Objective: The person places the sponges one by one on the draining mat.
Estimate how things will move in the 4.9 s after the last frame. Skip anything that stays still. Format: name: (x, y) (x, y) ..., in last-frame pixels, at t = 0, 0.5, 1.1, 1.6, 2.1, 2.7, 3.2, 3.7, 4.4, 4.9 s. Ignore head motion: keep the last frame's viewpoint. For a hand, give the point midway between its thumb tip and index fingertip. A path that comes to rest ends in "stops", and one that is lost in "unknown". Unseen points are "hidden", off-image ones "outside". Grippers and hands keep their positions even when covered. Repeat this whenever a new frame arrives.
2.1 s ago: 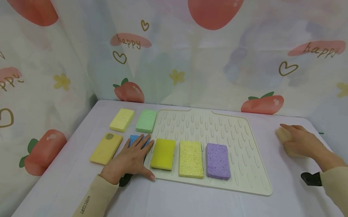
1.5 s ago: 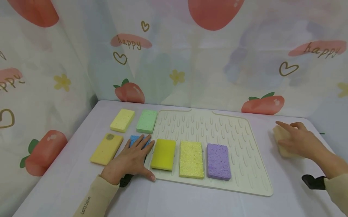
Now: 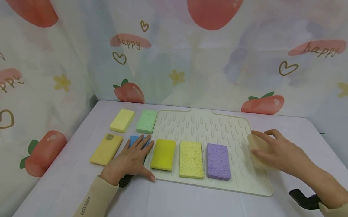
beige sponge: (261, 151) (256, 156) (248, 162) (245, 164) stops
right hand: (256, 141) (251, 146) (242, 151) (239, 155) (240, 154) (253, 143) (256, 136) (254, 139) stops

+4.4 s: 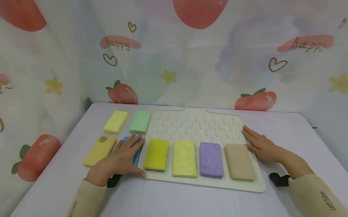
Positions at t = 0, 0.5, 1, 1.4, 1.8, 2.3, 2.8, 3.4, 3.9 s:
blue sponge: (130, 151) (130, 151) (130, 151) (130, 151) (130, 151) (130, 151) (131, 153) (131, 148) (141, 133)

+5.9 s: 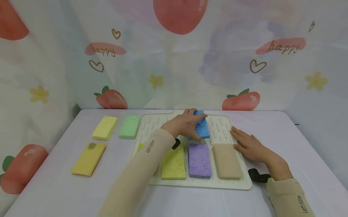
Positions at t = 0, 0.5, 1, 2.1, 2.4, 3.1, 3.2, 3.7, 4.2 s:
blue sponge: (198, 125) (212, 125) (218, 128) stops
left hand: (211, 126) (222, 126) (228, 130) (228, 134) (228, 134) (210, 120) (203, 119) (177, 119) (156, 122)

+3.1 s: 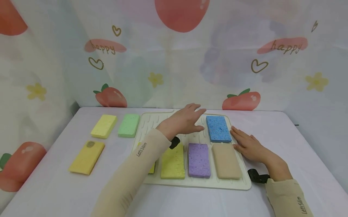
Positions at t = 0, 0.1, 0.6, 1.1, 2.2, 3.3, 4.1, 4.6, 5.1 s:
mint green sponge: (129, 125) (129, 125) (129, 125) (129, 125) (129, 125) (130, 126) (130, 122) (138, 122) (148, 122)
left hand: (210, 120) (203, 118) (177, 119) (156, 121) (142, 126) (143, 125) (143, 120) (152, 119) (163, 121)

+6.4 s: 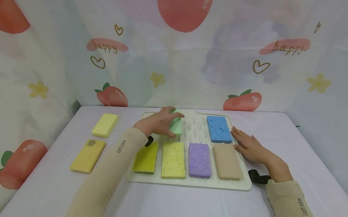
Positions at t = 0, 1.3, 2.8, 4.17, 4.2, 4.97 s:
mint green sponge: (173, 123) (194, 128) stops
left hand: (186, 127) (207, 131) (190, 124) (139, 139) (137, 140) (119, 148)

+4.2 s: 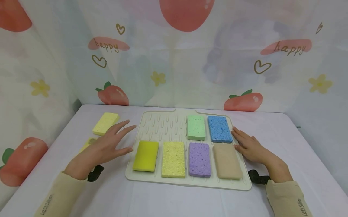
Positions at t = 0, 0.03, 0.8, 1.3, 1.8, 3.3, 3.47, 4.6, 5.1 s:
golden yellow sponge with dark spot: (88, 145) (88, 145) (88, 145) (88, 145) (89, 157) (112, 147) (113, 145) (126, 135) (134, 130)
left hand: (139, 138) (138, 139) (120, 147) (113, 151) (110, 151) (125, 143) (127, 142) (136, 134) (145, 132)

